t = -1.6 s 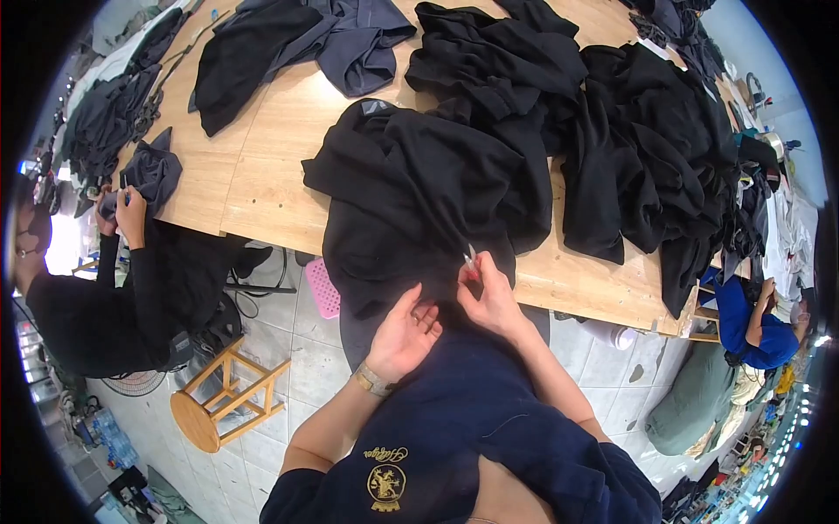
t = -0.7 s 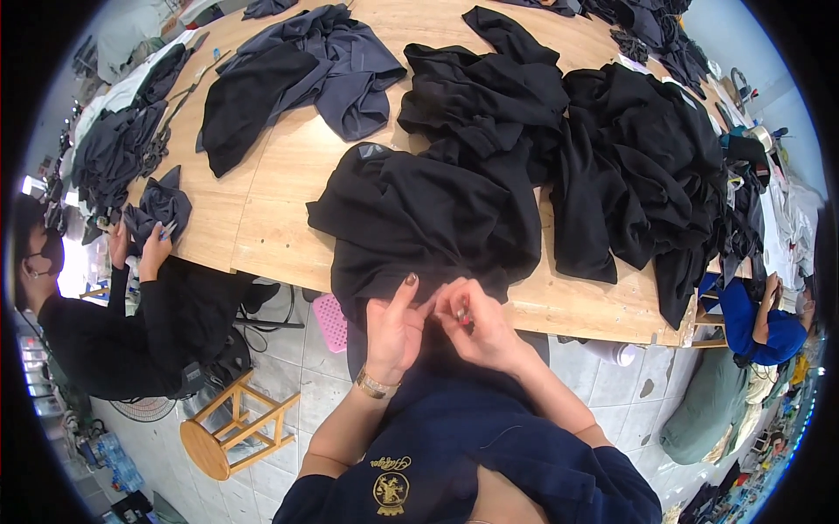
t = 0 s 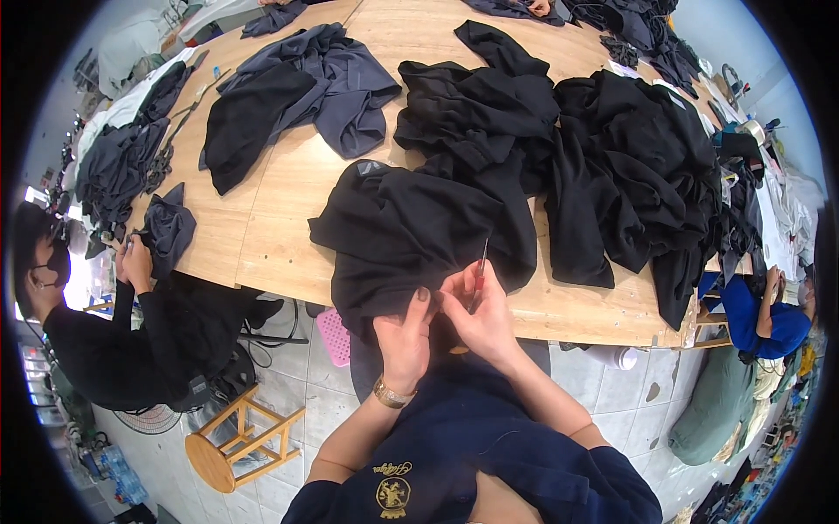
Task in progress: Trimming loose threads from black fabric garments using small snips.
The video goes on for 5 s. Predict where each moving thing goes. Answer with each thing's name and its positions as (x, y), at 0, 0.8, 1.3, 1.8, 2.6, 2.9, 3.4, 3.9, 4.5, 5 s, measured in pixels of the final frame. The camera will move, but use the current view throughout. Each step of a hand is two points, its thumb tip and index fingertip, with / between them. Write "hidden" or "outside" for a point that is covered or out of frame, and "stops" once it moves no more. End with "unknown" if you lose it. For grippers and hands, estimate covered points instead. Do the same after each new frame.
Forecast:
red-handled thread snips: (480, 272) (446, 297) (457, 286) (467, 287) (456, 291) (452, 292) (448, 324) (442, 323) (471, 353) (470, 296)
right hand: (440, 296)/(466, 291) (443, 309)/(465, 304) (439, 302)/(457, 301) (437, 305)/(445, 310) (467, 290)/(469, 301) (441, 294)/(450, 303) (439, 313)/(437, 298) (437, 311)/(432, 288) (448, 333)/(448, 319) (453, 311)/(469, 298)

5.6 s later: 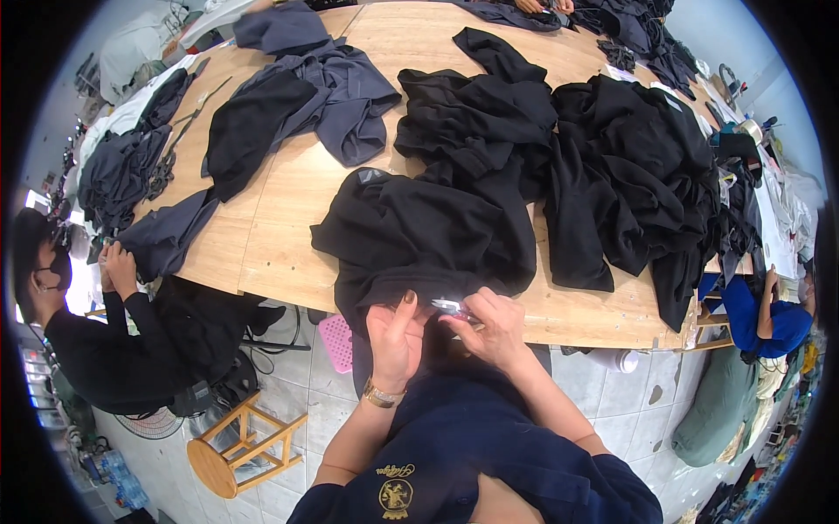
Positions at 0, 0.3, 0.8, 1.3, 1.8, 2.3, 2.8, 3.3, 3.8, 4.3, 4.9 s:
red-handled thread snips: (456, 310) (457, 311) (452, 311) (450, 313) (458, 308) (454, 306) (463, 290) (460, 309) (457, 302) (451, 306) (470, 280)
left hand: (407, 296)/(414, 283) (411, 298)/(415, 285) (415, 298)/(415, 301) (409, 299)/(413, 306) (405, 301)/(417, 296) (405, 303)/(417, 295) stops
right hand: (442, 321)/(469, 314) (444, 321)/(467, 314) (443, 322)/(465, 314) (439, 325)/(464, 315) (442, 322)/(466, 313) (443, 314)/(464, 309) (445, 294)/(452, 294) (444, 314)/(449, 313) (450, 313)/(467, 306) (443, 318)/(465, 308) (450, 293)/(457, 295)

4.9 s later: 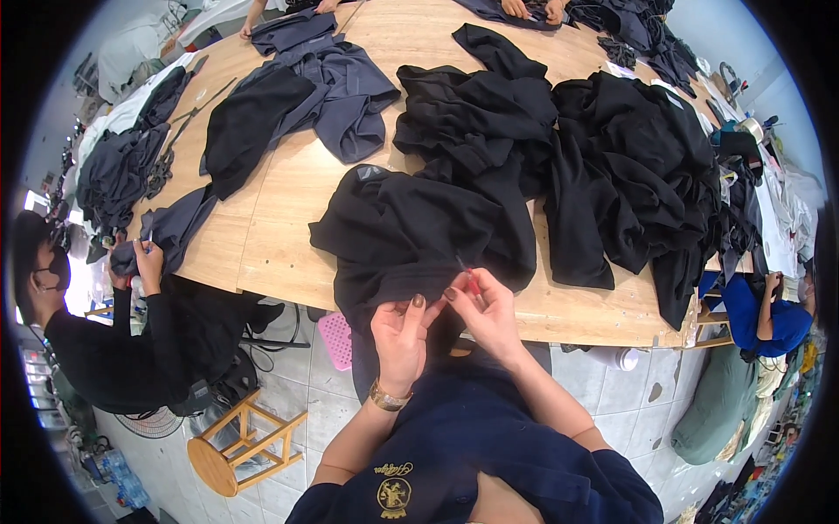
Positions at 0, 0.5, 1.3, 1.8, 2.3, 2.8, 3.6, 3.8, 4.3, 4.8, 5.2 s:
red-handled thread snips: (469, 278) (460, 278) (450, 305) (472, 283) (437, 303) (478, 274) (461, 294) stops
right hand: (449, 291)/(456, 293) (443, 295)/(450, 293) (442, 314)/(460, 305) (454, 297)/(467, 290) (448, 297)/(447, 281) (462, 282)/(464, 285) (454, 303)/(470, 299) stops

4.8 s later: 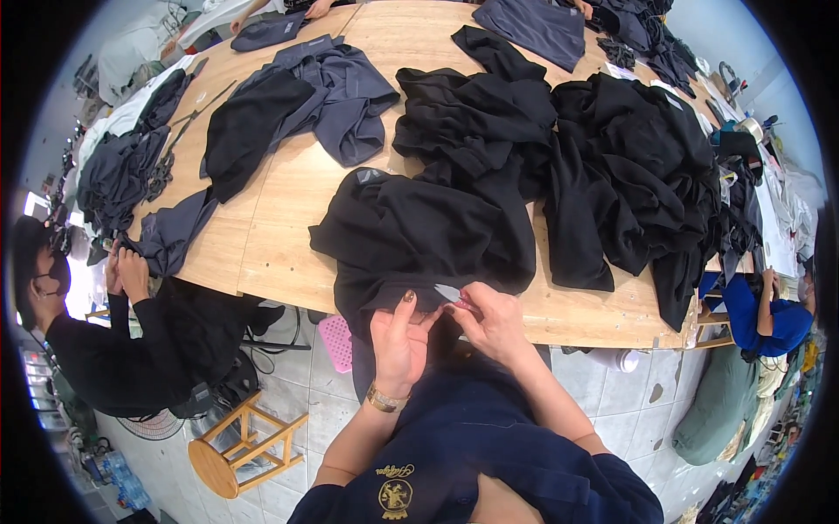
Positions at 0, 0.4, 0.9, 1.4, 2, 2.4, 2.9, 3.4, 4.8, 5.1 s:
red-handled thread snips: (459, 299) (461, 293) (479, 273) (485, 271) (478, 270) (485, 286) (456, 299) (476, 300) (458, 303) (471, 288)
left hand: (408, 298)/(416, 288) (410, 298)/(419, 287) (423, 301)/(423, 288) (435, 304)/(433, 295) (426, 301)/(424, 288) (414, 289)/(419, 285) (413, 293)/(418, 282) (417, 296)/(420, 282) (417, 298)/(411, 281) (425, 302)/(416, 283)
right hand: (451, 306)/(468, 302) (453, 302)/(468, 300) (449, 298)/(463, 286) (454, 298)/(471, 285) (447, 295)/(468, 287) (460, 308)/(477, 300) (451, 309)/(472, 305) (454, 302)/(468, 295) (448, 313)/(469, 309) (456, 302)/(473, 300)

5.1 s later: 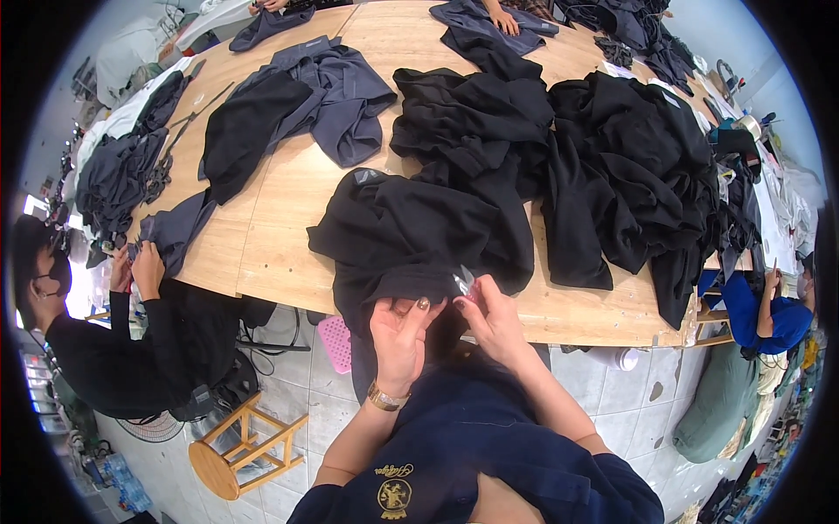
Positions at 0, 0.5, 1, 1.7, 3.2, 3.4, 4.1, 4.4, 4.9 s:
red-handled thread snips: (469, 287) (470, 270) (471, 276) (471, 284) (457, 295) (458, 295) (453, 297) (480, 257) (486, 250)
left hand: (424, 302)/(415, 283) (431, 308)/(422, 284) (434, 308)/(422, 288) (417, 304)/(408, 285) (423, 309)/(412, 290) (426, 310)/(413, 291) (412, 305)/(415, 285) (405, 293)/(415, 284) (399, 282)/(410, 282)
right hand: (455, 302)/(472, 300) (449, 286)/(452, 285) (451, 289)/(451, 287) (460, 293)/(470, 298) (452, 308)/(474, 303) (454, 307)/(474, 301) (438, 310)/(461, 288) (449, 294)/(461, 281) (457, 276)/(474, 264)

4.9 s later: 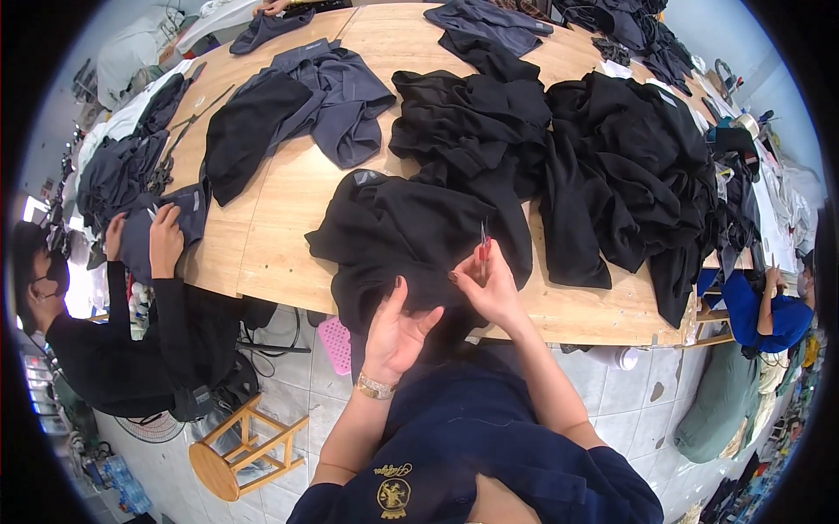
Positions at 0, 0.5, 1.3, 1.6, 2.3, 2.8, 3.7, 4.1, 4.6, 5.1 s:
red-handled thread snips: (484, 249) (459, 272) (456, 316) (457, 290) (449, 297) (447, 299) (451, 295) (444, 299) (446, 299) (456, 290)
right hand: (455, 275)/(472, 263) (436, 290)/(456, 278) (448, 316)/(457, 307) (452, 307)/(474, 301) (444, 312)/(470, 303) (443, 313)/(470, 306) (444, 307)/(466, 303) (441, 313)/(466, 302) (444, 313)/(469, 301) (451, 302)/(469, 296)

